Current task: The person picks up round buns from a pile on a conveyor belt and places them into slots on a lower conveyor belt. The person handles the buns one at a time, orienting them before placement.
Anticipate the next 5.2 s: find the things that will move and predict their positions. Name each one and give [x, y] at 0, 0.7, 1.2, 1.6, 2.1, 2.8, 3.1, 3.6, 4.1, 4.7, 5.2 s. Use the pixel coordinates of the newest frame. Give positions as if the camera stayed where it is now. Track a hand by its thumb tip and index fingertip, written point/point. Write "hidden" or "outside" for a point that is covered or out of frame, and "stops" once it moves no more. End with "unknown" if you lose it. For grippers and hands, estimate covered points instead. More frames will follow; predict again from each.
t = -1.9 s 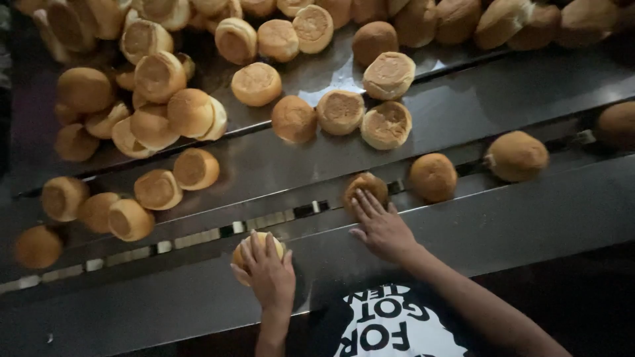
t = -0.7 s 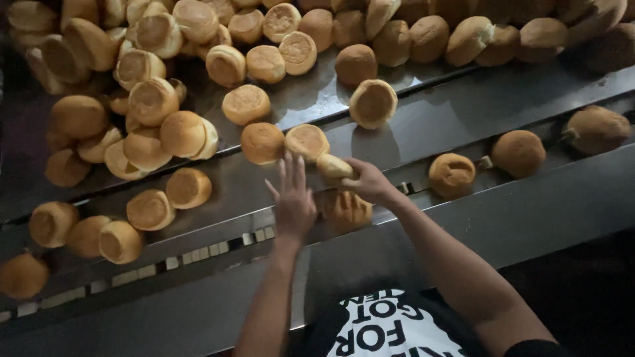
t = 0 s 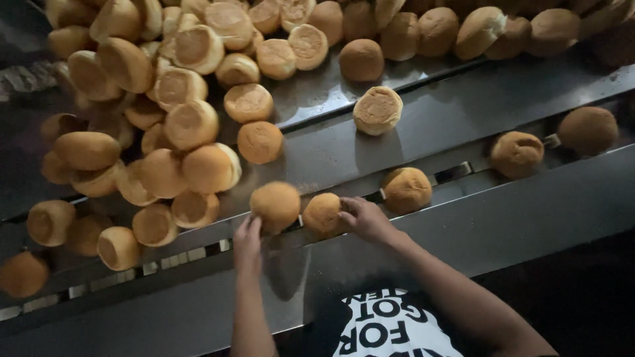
round golden bun: [275, 206] [289, 217] [373, 170] [373, 170] [373, 170] [373, 170] [373, 170] [373, 170] hidden hidden hidden
round golden bun: [324, 214] [436, 151] [436, 151] [436, 151] [436, 151] [436, 151] [436, 151] [436, 151] hidden hidden hidden
round golden bun: [378, 110] [364, 117] [359, 244] [374, 257] [374, 257] [374, 257] [374, 257] [374, 257] [384, 256] [238, 232] [266, 225]
round golden bun: [195, 207] [195, 207] [279, 213] [334, 213] [352, 188] [471, 169] [471, 169] [552, 139] [442, 166] [315, 210] [326, 206]
round golden bun: [155, 225] [155, 225] [236, 220] [245, 224] [260, 230] [282, 235] [322, 205] [438, 157] stops
round golden bun: [118, 248] [118, 248] [118, 248] [118, 248] [118, 248] [261, 238] [279, 222] [321, 208] [363, 182] stops
left hand: [258, 216]/[250, 213] [309, 217]/[297, 203] [285, 236]/[275, 209] [348, 249]/[327, 212] [283, 245]/[263, 226] [274, 248]/[264, 232] [279, 244]/[277, 237] [317, 226]/[315, 201] [404, 277]/[399, 240] [260, 236]/[224, 227] [262, 215]/[229, 203]
right hand: [336, 214]/[340, 201] [362, 141]/[358, 122] [361, 227]/[360, 223] [354, 240]/[348, 199] [375, 221]/[376, 175] [311, 248]/[296, 221] [357, 230]/[333, 209] [538, 163]/[544, 136] [449, 171]/[449, 150] [334, 215]/[328, 189] [342, 233]/[335, 207]

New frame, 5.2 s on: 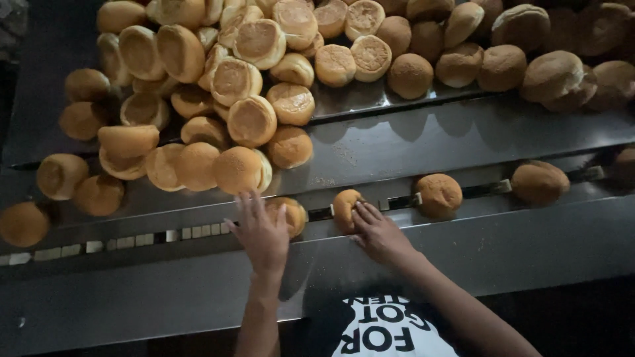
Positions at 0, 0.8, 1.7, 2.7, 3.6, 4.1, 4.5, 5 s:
round golden bun: [285, 217] [629, 135] stops
round golden bun: [349, 210] [425, 201] [425, 201] [425, 201] [425, 201] hidden hidden hidden
round golden bun: [238, 171] [297, 195] [369, 207] [554, 141] stops
round golden bun: [198, 166] [269, 195] [286, 266] [371, 221] [403, 197] [463, 155] stops
round golden bun: [258, 172] [312, 179] [283, 239] [270, 222] [330, 210] [375, 192] [370, 144] [370, 144]
round golden bun: [290, 147] [290, 147] [290, 147] [290, 147] [318, 154] [287, 218] [315, 218] [354, 215]
round golden bun: [290, 103] [290, 103] [290, 103] [290, 103] [290, 103] [290, 103] [290, 103] [313, 119]
round golden bun: [252, 121] [252, 121] [252, 121] [252, 121] [252, 121] [252, 121] [252, 121] [267, 131]
left hand: [283, 207]/[253, 188] [277, 212]/[248, 187] [245, 277]/[251, 262] [280, 238]/[267, 228] [326, 166]/[321, 142] [305, 236]/[288, 208] [306, 219]/[301, 200] [278, 158]/[260, 129]
right hand: [356, 239]/[352, 212] [350, 237]/[350, 195] [380, 205]/[373, 178] [356, 228]/[378, 195] [392, 211]/[407, 183] [354, 223]/[354, 196] [321, 172]/[316, 143] [310, 144]/[316, 119]

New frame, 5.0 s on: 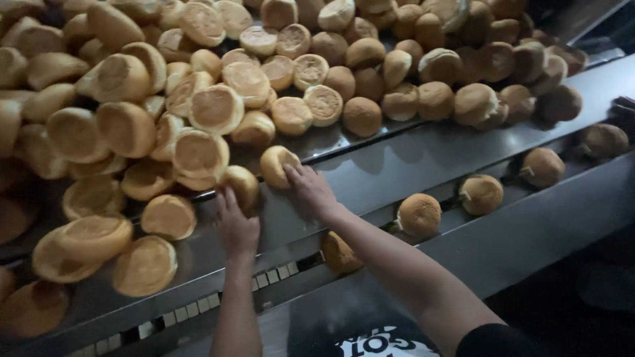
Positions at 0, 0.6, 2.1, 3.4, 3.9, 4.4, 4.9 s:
round golden bun: [280, 167] [312, 256] [394, 211] hidden hidden hidden hidden
round golden bun: [238, 188] [263, 182] [480, 169] [480, 169] [480, 169] hidden hidden
round golden bun: [362, 116] [362, 116] [353, 108] [443, 192] stops
round golden bun: [169, 216] [169, 216] [169, 216] [277, 252] [325, 230] [357, 225] [362, 240]
round golden bun: [144, 266] [144, 266] [144, 266] [144, 266] [144, 266] [144, 266] [241, 253]
round golden bun: hidden hidden hidden [500, 121] [472, 133] [383, 201] [309, 242]
left hand: [252, 212]/[228, 187] [273, 196]/[242, 178] [210, 267]/[190, 253] [252, 266]/[251, 255] [323, 250]/[295, 233] [353, 244]/[344, 217] [264, 260]/[233, 238]
right hand: [282, 191]/[283, 166] [328, 254]/[326, 234] [348, 129]/[356, 97] [479, 129]/[504, 115] [475, 137]/[481, 138] [392, 209]/[390, 203] [323, 244]/[325, 230]

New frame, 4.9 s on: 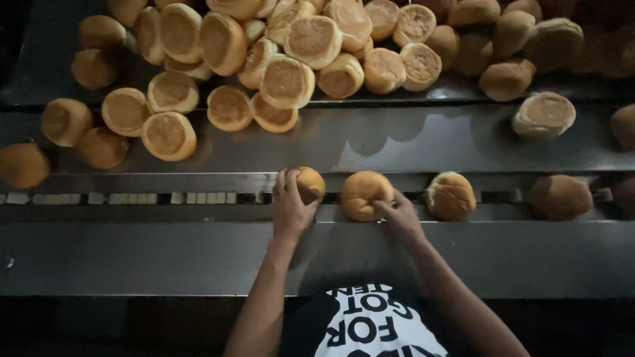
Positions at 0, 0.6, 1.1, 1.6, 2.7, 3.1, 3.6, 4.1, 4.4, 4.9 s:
round golden bun: [367, 195] [362, 197] [282, 196] [286, 181] [180, 109] [180, 109] [180, 109] hidden hidden hidden
round golden bun: [169, 136] [169, 136] [163, 135] [238, 174] [282, 163] [276, 185] [334, 156] stops
round golden bun: [229, 108] [229, 108] [229, 108] [229, 108] [211, 128] [223, 169] [225, 201] [219, 188] [241, 185] [280, 184]
round golden bun: [275, 112] [275, 112] [275, 112] [275, 112] [244, 133] [253, 171] [266, 190] [286, 184] [311, 179] [311, 179]
round golden bun: hidden hidden hidden hidden [336, 94] [336, 94] [336, 94] [336, 94] [336, 94] [298, 136]
left hand: [319, 199]/[299, 171] [300, 205]/[297, 196] [197, 154]/[158, 132] [223, 173]/[221, 167] [213, 149]/[206, 119] [222, 189]/[219, 155] [218, 208]/[221, 189] [203, 188]/[194, 180] [239, 189]/[230, 176] [277, 116]/[264, 80]
right hand: [375, 203]/[380, 191] [376, 201]/[380, 184] [308, 229]/[298, 204] [328, 192]/[325, 160] [284, 142]/[294, 152] [293, 178]/[299, 157] [288, 196]/[284, 189] [309, 186]/[313, 184] [325, 137]/[333, 118] [292, 152]/[295, 119]

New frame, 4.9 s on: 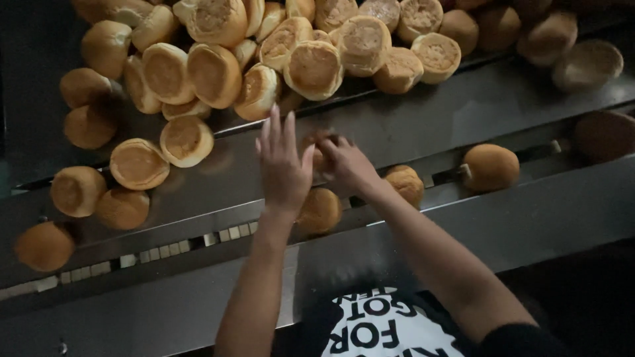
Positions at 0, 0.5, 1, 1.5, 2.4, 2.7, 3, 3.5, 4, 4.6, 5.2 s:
round golden bun: [322, 154] [425, 224] outside [611, 56] hidden hidden hidden hidden hidden hidden hidden
cluster of stuck-together buns: [314, 69] [334, 50] [341, 82] [313, 178] [413, 184] [428, 171] [530, 119] outside outside [481, 163] [495, 159]
round golden bun: hidden hidden hidden [483, 163] outside [522, 192] [541, 168] [536, 153] outside stops
left hand: [311, 146]/[293, 113] [335, 94]/[326, 64] [328, 116]/[301, 95] [264, 218]/[247, 188] [365, 206]/[368, 177] [399, 198]/[393, 168] [395, 178]/[367, 137] [361, 104]/[376, 68] [415, 130]/[423, 120] [476, 172]/[436, 146] [445, 181]/[432, 160]
right hand: [326, 175]/[320, 140] [435, 247]/[442, 199] outside [597, 74]/outside [419, 225]/[411, 176] [421, 227]/[409, 174] [435, 207]/[434, 157] [453, 194]/[468, 140] [416, 177]/[417, 129] [485, 175]/[479, 136] [456, 188]/[457, 143]

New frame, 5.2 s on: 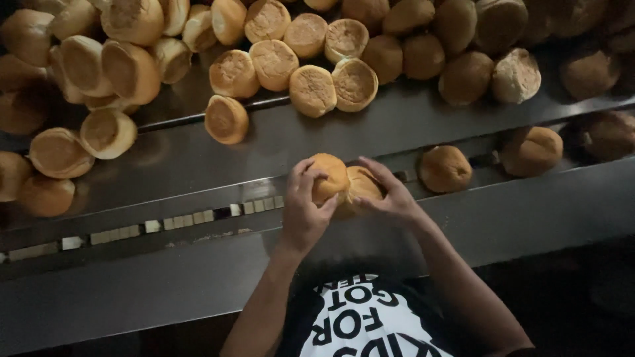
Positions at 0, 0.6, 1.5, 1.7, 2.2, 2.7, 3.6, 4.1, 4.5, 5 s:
cluster of stuck-together buns: [335, 183] [321, 193] [444, 142] [380, 175] [492, 155] [492, 155] [492, 155] hidden hidden hidden
round golden bun: [362, 188] [467, 166] [562, 140] [609, 127] [609, 127] [609, 127] hidden hidden hidden hidden
round golden bun: hidden [405, 180] [405, 180] [405, 180] [480, 160] [583, 137] [583, 137] hidden hidden hidden
round golden bun: [313, 90] [313, 90] [313, 90] [313, 90] [313, 90] [339, 131] [321, 201] [340, 202] stops
round golden bun: [354, 84] [354, 84] [354, 84] [354, 84] [354, 84] [371, 116] [356, 176] [387, 156] [308, 198] [341, 197]
round golden bun: [226, 119] [226, 119] [226, 119] [226, 119] [226, 119] [226, 119] [226, 119] [226, 119] [226, 116] [268, 186]
cluster of stuck-together buns: hidden hidden hidden hidden [270, 62] [270, 62] [270, 62] [270, 62] [270, 62] [294, 118]
left hand: [337, 196]/[323, 175] [327, 222]/[322, 200] [342, 169]/[324, 158] [320, 189]/[306, 185] [351, 157]/[338, 131] [342, 150]/[340, 125] [304, 192]/[302, 182] [326, 191]/[315, 170] [255, 127]/[214, 96] [280, 202]/[281, 172]
right hand: [358, 203]/[363, 159] [467, 171]/[478, 144] [474, 165]/[504, 143] [451, 175]/[472, 141] [463, 178]/[481, 149] [415, 166]/[422, 133] [405, 163]/[416, 149] [394, 156]/[407, 132] [321, 190]/[323, 171] [318, 160]/[309, 119]

